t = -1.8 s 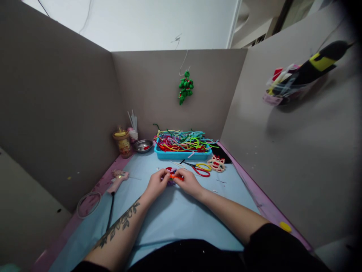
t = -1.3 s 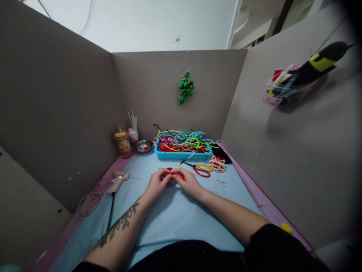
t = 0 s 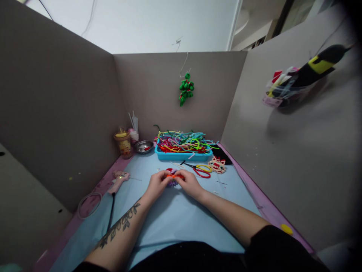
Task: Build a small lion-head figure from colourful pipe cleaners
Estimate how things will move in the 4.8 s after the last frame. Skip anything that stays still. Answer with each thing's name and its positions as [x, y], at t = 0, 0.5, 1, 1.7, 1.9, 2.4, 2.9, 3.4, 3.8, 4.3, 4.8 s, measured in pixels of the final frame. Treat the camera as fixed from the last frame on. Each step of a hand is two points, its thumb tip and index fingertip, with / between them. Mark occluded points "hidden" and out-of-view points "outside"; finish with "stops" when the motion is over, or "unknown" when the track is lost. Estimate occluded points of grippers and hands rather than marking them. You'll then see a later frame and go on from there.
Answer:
left hand: [173, 177]/[172, 177] [174, 178]/[173, 176] [171, 174]/[169, 173] [167, 172]/[168, 171] [167, 176]/[168, 173] [166, 182]/[165, 181] [167, 182]/[166, 182] [165, 180]/[165, 180] [166, 182]/[165, 180] [170, 177]/[168, 176] [169, 171]/[168, 173]
right hand: [175, 177]/[173, 178] [175, 178]/[173, 177] [176, 176]/[175, 169] [178, 173]/[177, 173] [177, 177]/[177, 175] [178, 183]/[176, 184] [179, 181]/[178, 181] [179, 177]/[179, 175] [179, 177]/[179, 175] [179, 176]/[176, 175] [177, 178]/[172, 178]

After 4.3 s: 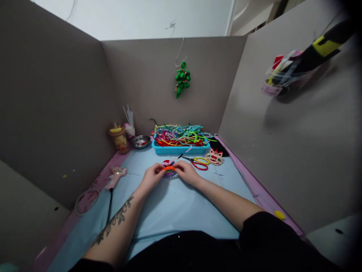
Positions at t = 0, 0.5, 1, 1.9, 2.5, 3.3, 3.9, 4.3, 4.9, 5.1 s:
orange pipe cleaner: [169, 168] [168, 172] [170, 171] [171, 172] [170, 169] [172, 175] [169, 173] [170, 173] [170, 168] [170, 170]
left hand: [167, 171]/[166, 170] [165, 165]/[165, 167] [169, 173]/[171, 170] [168, 172]/[170, 172] [169, 171]/[169, 171] [170, 173]/[172, 173] [169, 173]/[171, 173] [170, 173]/[170, 177] [168, 171]/[168, 169] [168, 172]/[169, 171]
right hand: [176, 169]/[173, 169] [174, 172]/[169, 171] [171, 171]/[170, 173] [170, 173]/[171, 175] [171, 171]/[170, 171] [171, 174]/[171, 176] [168, 174]/[172, 176] [172, 174]/[170, 176] [171, 169]/[171, 171] [171, 169]/[173, 173]

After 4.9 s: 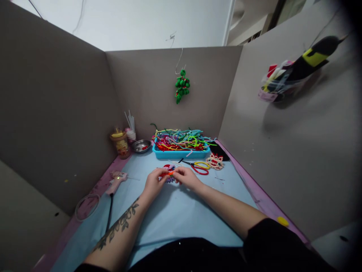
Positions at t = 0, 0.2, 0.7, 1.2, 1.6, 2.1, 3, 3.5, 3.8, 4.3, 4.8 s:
left hand: [168, 175]/[169, 174] [169, 176]/[170, 175] [169, 177]/[171, 176] [168, 176]/[170, 174] [168, 176]/[170, 176] [171, 179]/[172, 179] [172, 178]/[173, 180] [172, 179]/[172, 183] [173, 179]/[172, 184] [172, 179]/[174, 177] [172, 179]/[174, 178]
right hand: [172, 174]/[172, 176] [172, 173]/[174, 178] [172, 176]/[172, 179] [174, 173]/[172, 174] [169, 175]/[171, 179] [171, 179]/[174, 182] [171, 178]/[174, 182] [173, 180]/[172, 182] [174, 180]/[172, 182] [172, 178]/[174, 183] [173, 179]/[176, 182]

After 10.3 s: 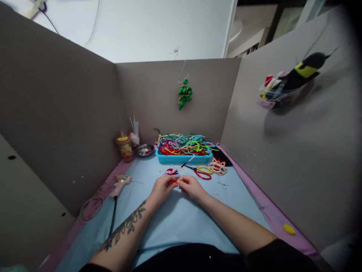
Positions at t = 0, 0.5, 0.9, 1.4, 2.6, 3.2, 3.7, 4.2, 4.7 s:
orange pipe cleaner: [175, 182] [177, 183] [177, 183] [176, 183] [178, 183] [177, 183] [177, 183] [182, 187] [177, 184]

